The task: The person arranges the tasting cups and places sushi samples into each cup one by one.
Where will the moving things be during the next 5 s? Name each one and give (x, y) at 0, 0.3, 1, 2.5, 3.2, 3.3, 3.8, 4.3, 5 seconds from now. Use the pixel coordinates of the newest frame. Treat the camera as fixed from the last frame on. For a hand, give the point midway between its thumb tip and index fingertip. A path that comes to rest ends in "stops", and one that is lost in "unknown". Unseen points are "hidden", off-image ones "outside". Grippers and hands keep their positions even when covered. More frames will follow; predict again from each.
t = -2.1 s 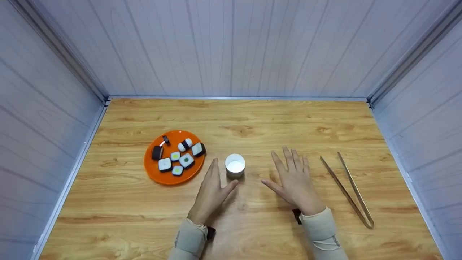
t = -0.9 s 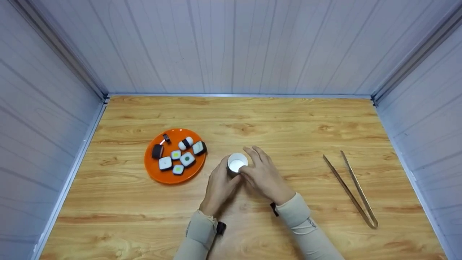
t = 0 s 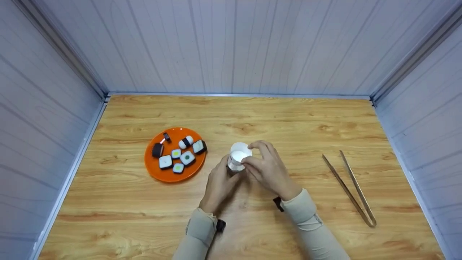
white patterned paper cup: (240, 154) (248, 141) (242, 135) stops
green patterned paper cup: hidden (237, 163) (237, 163) (236, 162) (260, 132) (264, 128) (263, 133) stops
right hand: (241, 162) (246, 149) (241, 140) (237, 171) (258, 141) (261, 137) (259, 138) (262, 138) (253, 162)

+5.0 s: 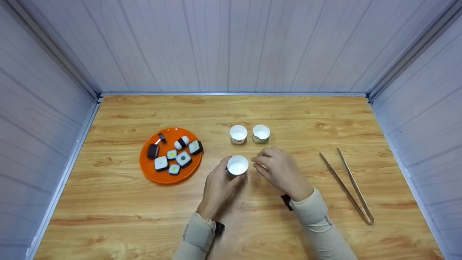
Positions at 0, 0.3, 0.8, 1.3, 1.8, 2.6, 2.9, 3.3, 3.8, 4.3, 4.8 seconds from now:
white patterned paper cup: (238, 166) (238, 166) (237, 165) (251, 144) (285, 128) (280, 133) stops
green scalloped paper cup: hidden hidden hidden (235, 167) (234, 166) (235, 167) (236, 167) (236, 168) (239, 169) (261, 149) (305, 129)
right hand: (250, 162) (242, 171) (241, 173) (254, 151) (282, 135) (279, 140) (261, 156) (244, 169) (242, 176) (263, 158) (302, 137)

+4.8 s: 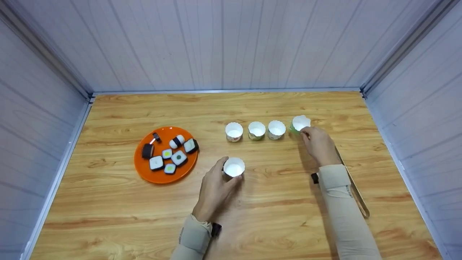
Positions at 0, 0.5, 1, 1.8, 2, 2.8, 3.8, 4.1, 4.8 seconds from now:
white patterned paper cup: (234, 168) (232, 167) (233, 168) (233, 170) (233, 169) (245, 150) (236, 154) stops
left hand: (231, 165) (230, 165) (231, 165) (229, 167) (229, 167) (224, 168) (223, 170) (225, 170) (228, 170)
right hand: (298, 133) (296, 134) (286, 138) (236, 176) (237, 176) (246, 160) (240, 157) (245, 157) (236, 178)

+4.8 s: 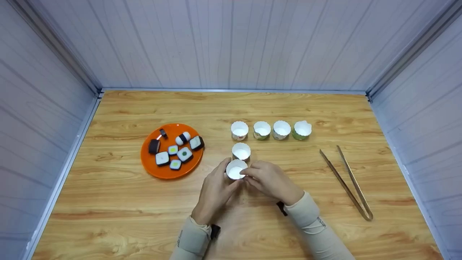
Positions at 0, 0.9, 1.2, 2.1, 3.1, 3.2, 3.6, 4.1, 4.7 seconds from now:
white patterned paper cup: (237, 170) (255, 150) (266, 147) (265, 152) stops
white patterned paper cup: hidden (235, 170) (235, 170) (237, 168) (238, 169) (239, 168) (260, 151) (290, 145) (285, 151)
right hand: (240, 175) (257, 160) (266, 156) (257, 158) (242, 176) (243, 176) (263, 160) (289, 154) (285, 159)

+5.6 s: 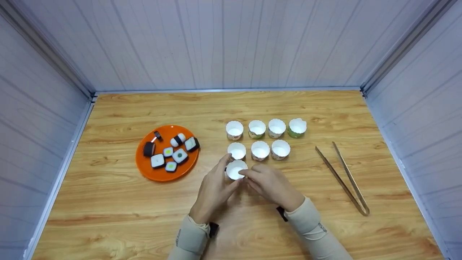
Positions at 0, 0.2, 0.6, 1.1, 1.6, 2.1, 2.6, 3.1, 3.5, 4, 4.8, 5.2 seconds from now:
green scalloped paper cup: (237, 170) (238, 170) (247, 161) (297, 139) (302, 147) stops
metal tongs: (346, 180) (346, 180) (346, 180) (346, 180) (346, 180) (346, 180) (346, 180) (346, 180) (346, 180) (344, 173) (344, 153) (286, 143)
left hand: (233, 165) (233, 166) (233, 164) (232, 165) (230, 165) (229, 165) (208, 163) (151, 165) (140, 173) (149, 171) stops
right hand: (241, 175) (241, 176) (251, 169) (297, 147) (299, 152) (300, 152) (307, 156) (325, 161) (340, 167) (340, 182) (340, 160) (284, 147)

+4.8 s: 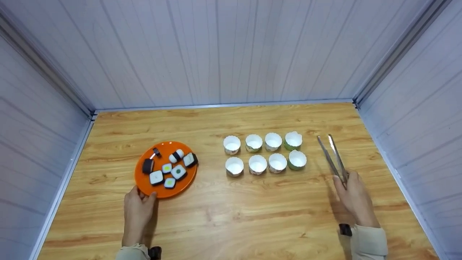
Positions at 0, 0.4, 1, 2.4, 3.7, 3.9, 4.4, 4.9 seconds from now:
metal tongs: (338, 166) (281, 158) (226, 166) (243, 154) (252, 154) (249, 154) (220, 168) (206, 180)
square sushi roll with pale green center: (190, 160) (190, 160) (190, 160) (217, 141) (231, 144) stops
right hand: (336, 172) (280, 161) (224, 164) (243, 154) (254, 155) (249, 155) (220, 168) (208, 179)

